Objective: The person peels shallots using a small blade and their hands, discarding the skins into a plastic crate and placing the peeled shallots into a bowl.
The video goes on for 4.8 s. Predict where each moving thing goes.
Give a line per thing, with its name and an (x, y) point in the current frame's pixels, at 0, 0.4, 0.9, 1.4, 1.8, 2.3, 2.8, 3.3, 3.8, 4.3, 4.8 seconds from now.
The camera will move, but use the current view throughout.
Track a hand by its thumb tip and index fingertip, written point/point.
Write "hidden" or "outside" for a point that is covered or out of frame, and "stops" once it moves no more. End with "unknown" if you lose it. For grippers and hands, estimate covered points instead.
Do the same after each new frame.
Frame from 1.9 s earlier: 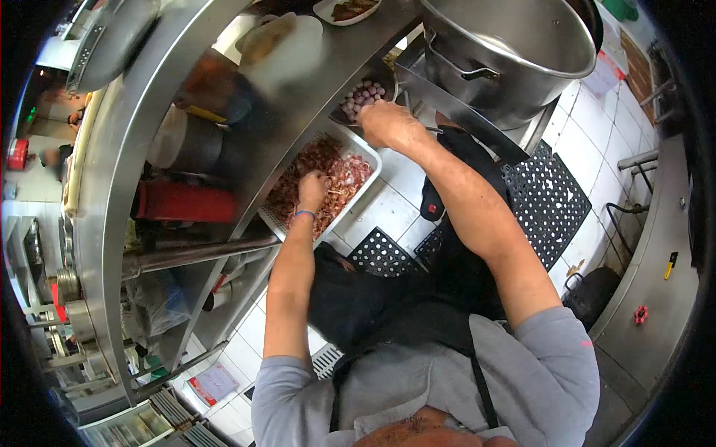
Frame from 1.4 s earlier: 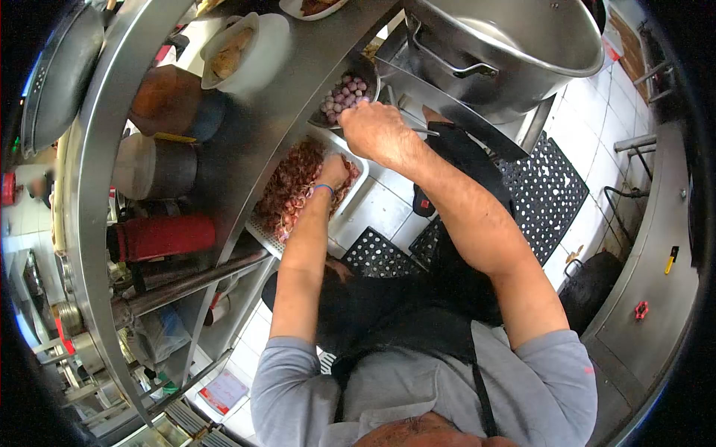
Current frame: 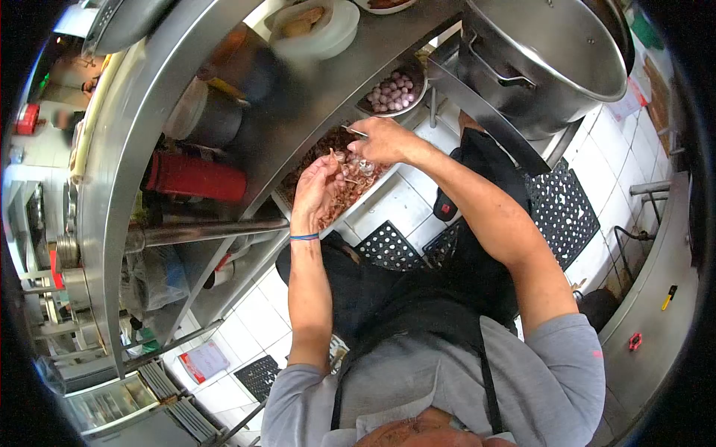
small metal knife: (357, 133) (348, 139) (343, 147) (356, 149) (364, 150) (371, 145) (346, 140) (336, 145) (375, 146) (332, 155) (321, 152)
small shallot: (335, 160) (330, 155) (337, 155) (323, 157) (306, 159) (323, 163) (325, 155) (322, 155) (316, 156) stops
left hand: (333, 166)/(338, 159) (337, 158)/(332, 150) (342, 162)/(340, 155) (324, 163)/(325, 160) (309, 163)/(309, 159) (332, 162)/(325, 167) (326, 161)/(328, 150) (314, 158)/(325, 152) (315, 160)/(316, 154) (301, 161)/(310, 156) (307, 160)/(313, 152)
right hand: (353, 148)/(354, 134) (337, 159)/(339, 155) (337, 150)/(346, 151) (329, 153)/(334, 159) (363, 152)/(367, 148) (376, 149)/(381, 140) (351, 147)/(346, 143) (329, 159)/(335, 155) (371, 155)/(380, 148) (336, 159)/(342, 170) (330, 159)/(331, 158)

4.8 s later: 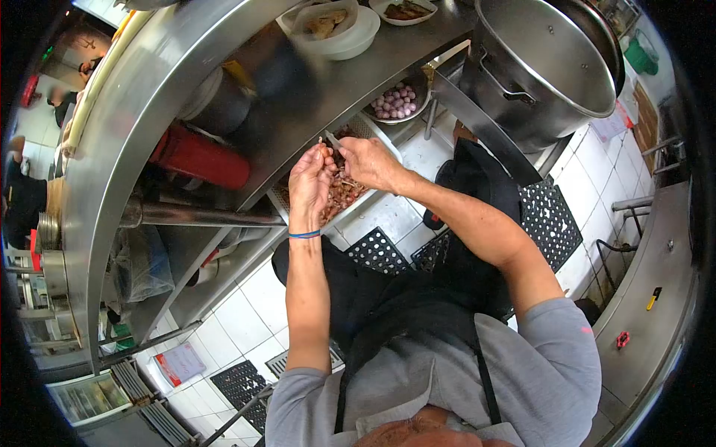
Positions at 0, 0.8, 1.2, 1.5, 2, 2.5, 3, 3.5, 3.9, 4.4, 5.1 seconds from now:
small metal knife: (336, 144) (328, 153) (329, 155) (327, 151) (326, 152) (332, 161) (323, 152) (331, 142) (361, 151) (370, 155) (330, 154)
right hand: (345, 151)/(344, 152) (332, 155)/(333, 146) (330, 156)/(326, 151) (331, 153)/(328, 144) (330, 154)/(329, 149) (333, 163)/(326, 160) (331, 151)/(331, 152) (340, 140)/(339, 142) (359, 150)/(360, 155) (374, 157)/(373, 162) (335, 160)/(327, 144)

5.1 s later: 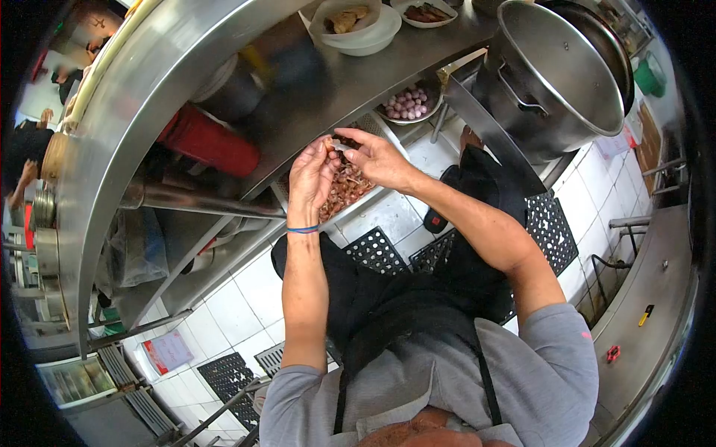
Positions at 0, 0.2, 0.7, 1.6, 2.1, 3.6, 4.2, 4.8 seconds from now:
small metal knife: (343, 149) (343, 149) (339, 153) (337, 147) (340, 142) (361, 142) (349, 142) (343, 148)
left hand: (321, 146)/(328, 137) (323, 145)/(330, 136) (320, 145)/(326, 137) (326, 144)/(330, 137) (337, 145)/(340, 140) (325, 144)/(327, 137) (323, 146)/(329, 138) (334, 145)/(333, 137)
right hand: (348, 155)/(341, 138) (347, 155)/(335, 133) (343, 160)/(332, 140) (342, 149)/(339, 143) (342, 142)/(343, 142) (365, 137)/(362, 141) (352, 144)/(348, 145) (342, 150)/(339, 138)

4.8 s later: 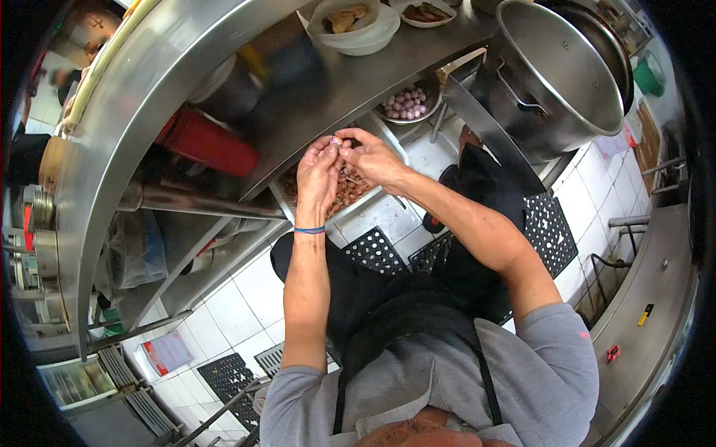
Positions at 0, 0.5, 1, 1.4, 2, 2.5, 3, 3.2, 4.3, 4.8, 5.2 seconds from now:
small metal knife: (342, 149) (343, 149) (341, 150) (351, 154) (347, 154) (361, 157) (351, 158) (346, 155) (360, 159) (349, 160) (347, 158)
right hand: (341, 150)/(338, 139) (344, 147)/(337, 137) (343, 152)/(335, 143) (347, 144)/(337, 140) (344, 149)/(338, 142) (351, 140)/(341, 136) (343, 149)/(336, 140) (342, 146)/(333, 137) (351, 145)/(338, 140) (342, 152)/(334, 142) (342, 150)/(333, 144)

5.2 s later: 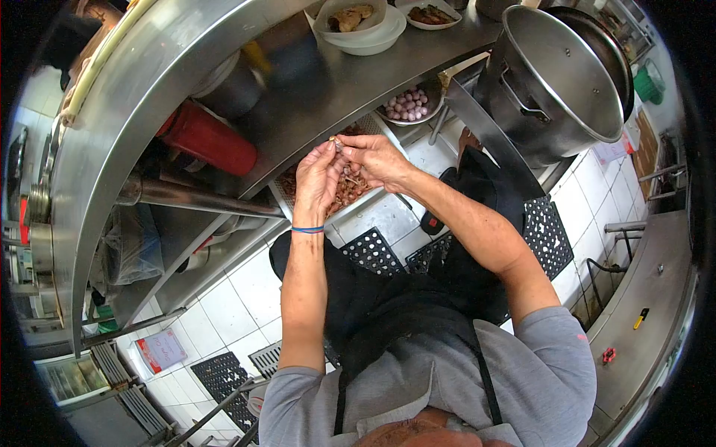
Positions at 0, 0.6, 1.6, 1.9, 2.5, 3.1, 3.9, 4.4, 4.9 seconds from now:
small metal knife: (350, 158) (359, 158) (363, 155) (367, 152) (379, 154) (348, 139) (344, 146) stops
right hand: (346, 149)/(337, 142) (350, 143)/(340, 140) (355, 141)/(344, 135) (360, 136)/(351, 131) (380, 154)/(379, 157) (350, 142)/(349, 141) (346, 152)/(344, 145) (343, 147)/(339, 144) (344, 149)/(340, 141)

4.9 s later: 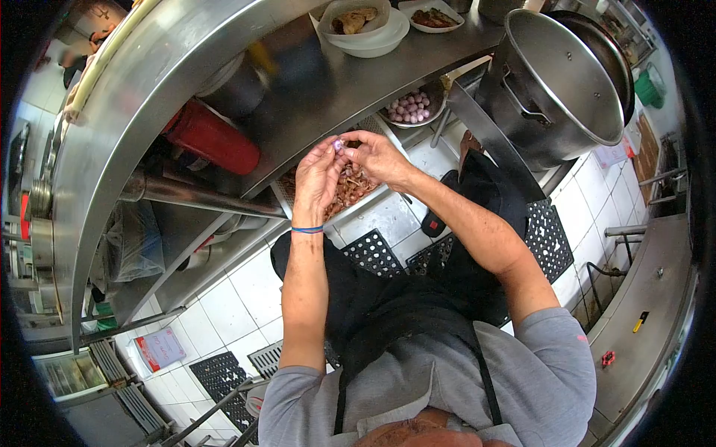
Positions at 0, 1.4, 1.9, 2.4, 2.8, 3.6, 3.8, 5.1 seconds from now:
small metal knife: (346, 151) (349, 148) (346, 147) (349, 144) (347, 146) (349, 132) (342, 144) (345, 150)
right hand: (346, 150)/(342, 142) (351, 148)/(349, 142) (346, 151)/(344, 143) (348, 145)/(350, 145) (344, 149)/(349, 143) (353, 135)/(355, 134) (345, 146)/(347, 135) (348, 151)/(347, 143)

